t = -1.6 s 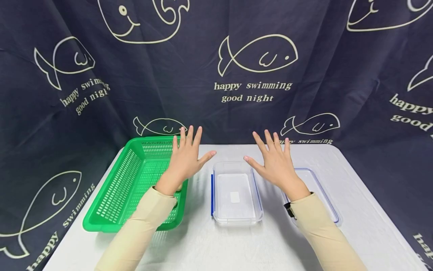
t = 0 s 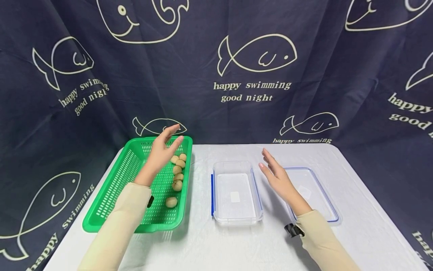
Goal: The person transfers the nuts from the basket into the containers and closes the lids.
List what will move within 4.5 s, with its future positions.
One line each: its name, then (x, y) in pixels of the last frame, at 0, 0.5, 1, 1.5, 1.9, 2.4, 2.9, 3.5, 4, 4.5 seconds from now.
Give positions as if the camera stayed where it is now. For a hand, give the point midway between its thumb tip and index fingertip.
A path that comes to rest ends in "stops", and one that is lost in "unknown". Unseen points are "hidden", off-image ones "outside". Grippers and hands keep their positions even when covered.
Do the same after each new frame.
left hand: (184, 131) (178, 132) (172, 133) (171, 140) (171, 147) (174, 154) (177, 162) (179, 168) stops
right hand: (267, 156) (263, 166) (260, 175) stops

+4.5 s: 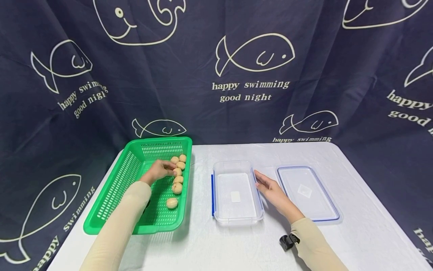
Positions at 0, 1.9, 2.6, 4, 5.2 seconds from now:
round tan walnut: (177, 172) (176, 147) (202, 140) (246, 173) (248, 189)
left hand: (180, 171) (176, 144) (203, 138) (248, 172) (251, 189)

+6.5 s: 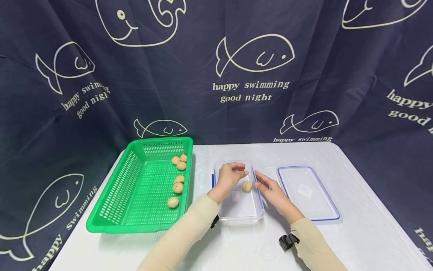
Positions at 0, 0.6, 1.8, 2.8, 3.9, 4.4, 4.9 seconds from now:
round tan walnut: (181, 166) (181, 166) (181, 166) (181, 166) (181, 167) (178, 162) (175, 153)
left hand: (251, 170) (243, 141) (182, 139) (182, 163) (183, 168) (181, 164) (178, 153)

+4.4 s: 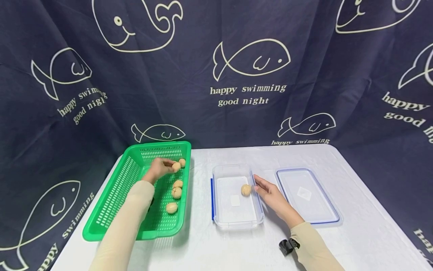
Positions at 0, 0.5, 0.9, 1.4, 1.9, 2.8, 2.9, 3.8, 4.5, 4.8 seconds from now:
round tan walnut: (176, 166) (173, 158) (174, 152) (182, 146) (194, 138) (229, 142) (231, 144) (240, 170) (243, 180) (239, 178)
left hand: (179, 168) (176, 158) (178, 152) (185, 146) (197, 139) (233, 144) (234, 146) (243, 172) (241, 179) (239, 173)

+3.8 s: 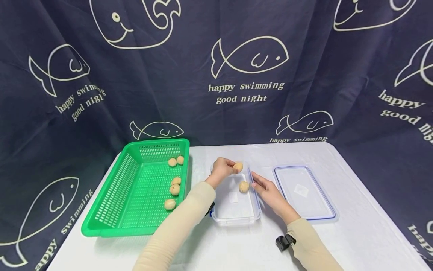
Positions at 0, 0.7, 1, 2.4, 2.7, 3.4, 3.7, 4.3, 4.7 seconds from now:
round tan walnut: (238, 167) (241, 177) (237, 176) stops
left hand: (241, 169) (239, 176) (237, 170) (200, 145) (186, 149) (180, 169) (182, 176) (182, 179) (179, 175)

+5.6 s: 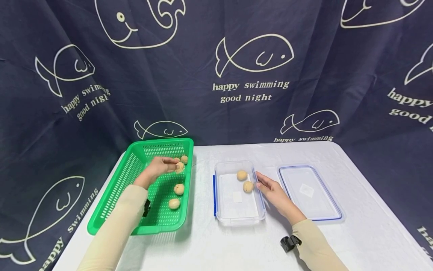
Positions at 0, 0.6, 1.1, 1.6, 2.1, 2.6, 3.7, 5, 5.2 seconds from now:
round tan walnut: (179, 167) (186, 158) (209, 153) (234, 159) (248, 172) (251, 186) (251, 208) (253, 212) (253, 212)
left hand: (182, 163) (190, 156) (213, 152) (238, 157) (253, 170) (256, 185) (258, 207) (223, 160) (210, 154)

